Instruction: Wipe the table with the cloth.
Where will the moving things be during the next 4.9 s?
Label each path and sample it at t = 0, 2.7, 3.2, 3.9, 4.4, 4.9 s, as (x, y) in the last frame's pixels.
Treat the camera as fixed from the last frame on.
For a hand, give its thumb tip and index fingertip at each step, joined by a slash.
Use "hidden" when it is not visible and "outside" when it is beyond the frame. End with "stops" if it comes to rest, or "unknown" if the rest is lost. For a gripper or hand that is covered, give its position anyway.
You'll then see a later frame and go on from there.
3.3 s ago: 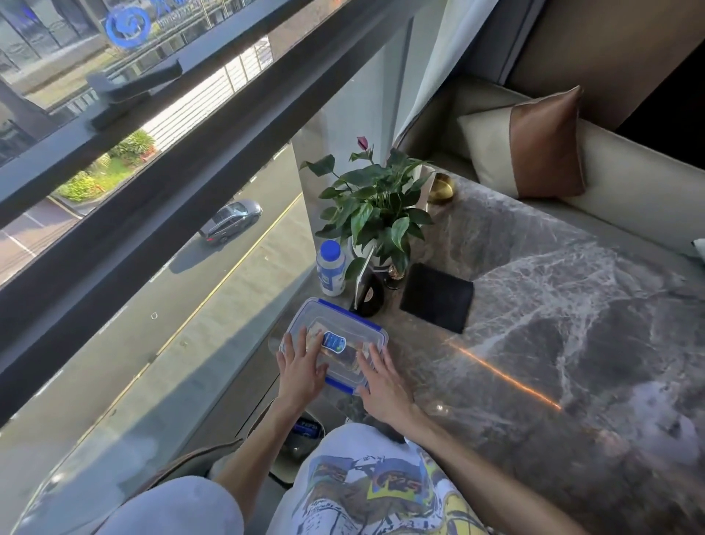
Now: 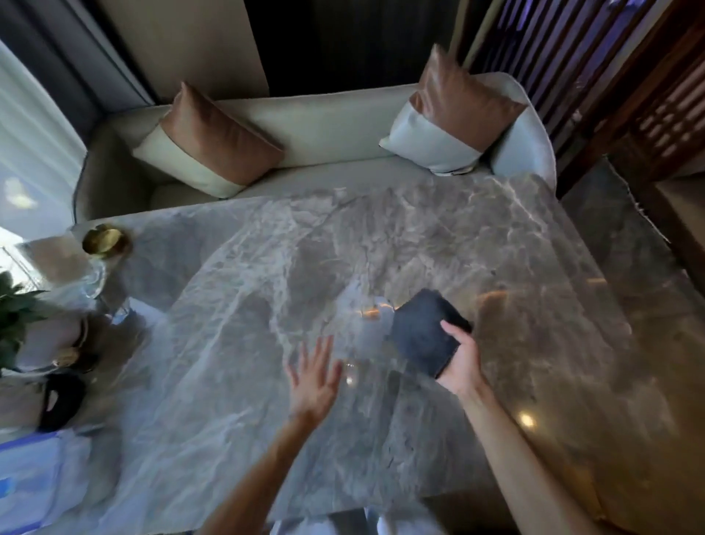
dark grey cloth: (427, 331) hidden hidden (332, 322) (325, 326) (333, 325)
left hand: (339, 362)/(328, 335) (260, 347)/(249, 320) stops

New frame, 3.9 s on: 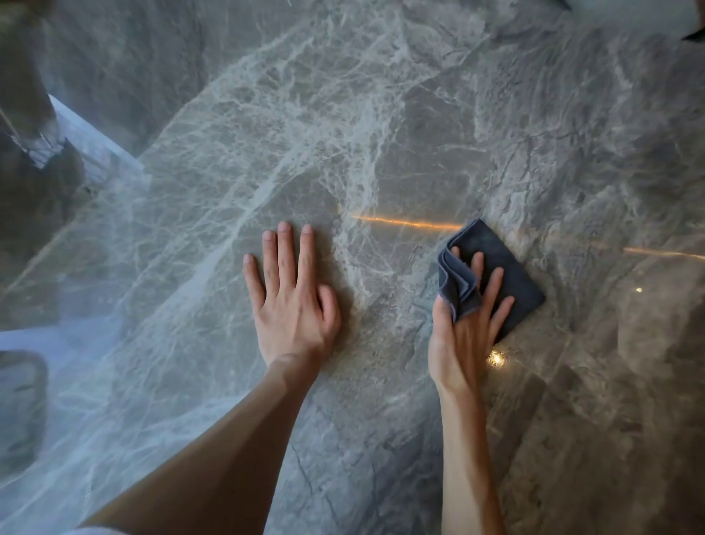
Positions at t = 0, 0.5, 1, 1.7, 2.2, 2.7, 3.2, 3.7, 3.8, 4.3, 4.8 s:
dark grey cloth: (489, 281) (468, 285) (463, 279) (492, 242) (518, 266) (521, 368) (450, 406) (392, 293) (433, 388) (407, 341) (410, 384)
right hand: (446, 295)/(462, 252) (383, 301)/(449, 252) (422, 248)/(473, 228) (457, 215)/(496, 189) (483, 251)/(514, 214) (475, 370)/(490, 322) (401, 407)/(410, 357) (350, 289)/(359, 239) (389, 390)/(394, 342) (362, 340)/(369, 291) (364, 382)/(371, 328)

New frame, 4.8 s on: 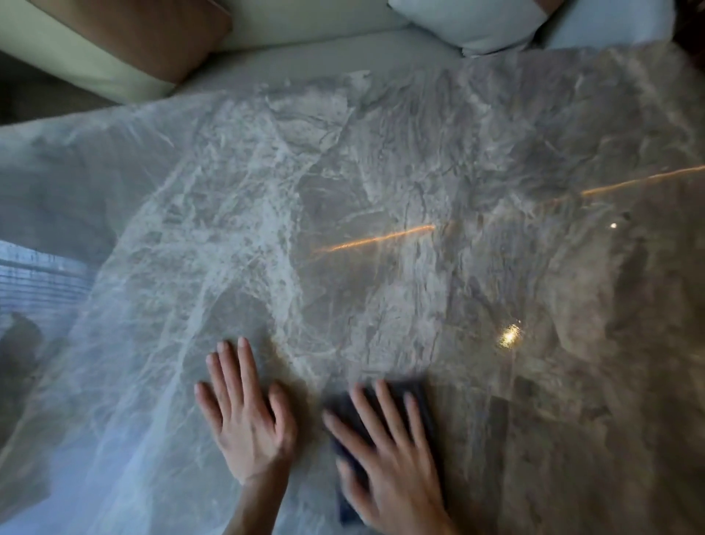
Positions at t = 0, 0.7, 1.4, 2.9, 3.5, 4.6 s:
dark grey cloth: (382, 450) (361, 427) (473, 390) outside outside outside
left hand: (271, 390)/(234, 345) (268, 389)/(231, 348) (260, 388)/(220, 351) outside unknown
right hand: (342, 460)/(330, 409) (328, 455)/(297, 414) (447, 399)/(432, 354) outside unknown

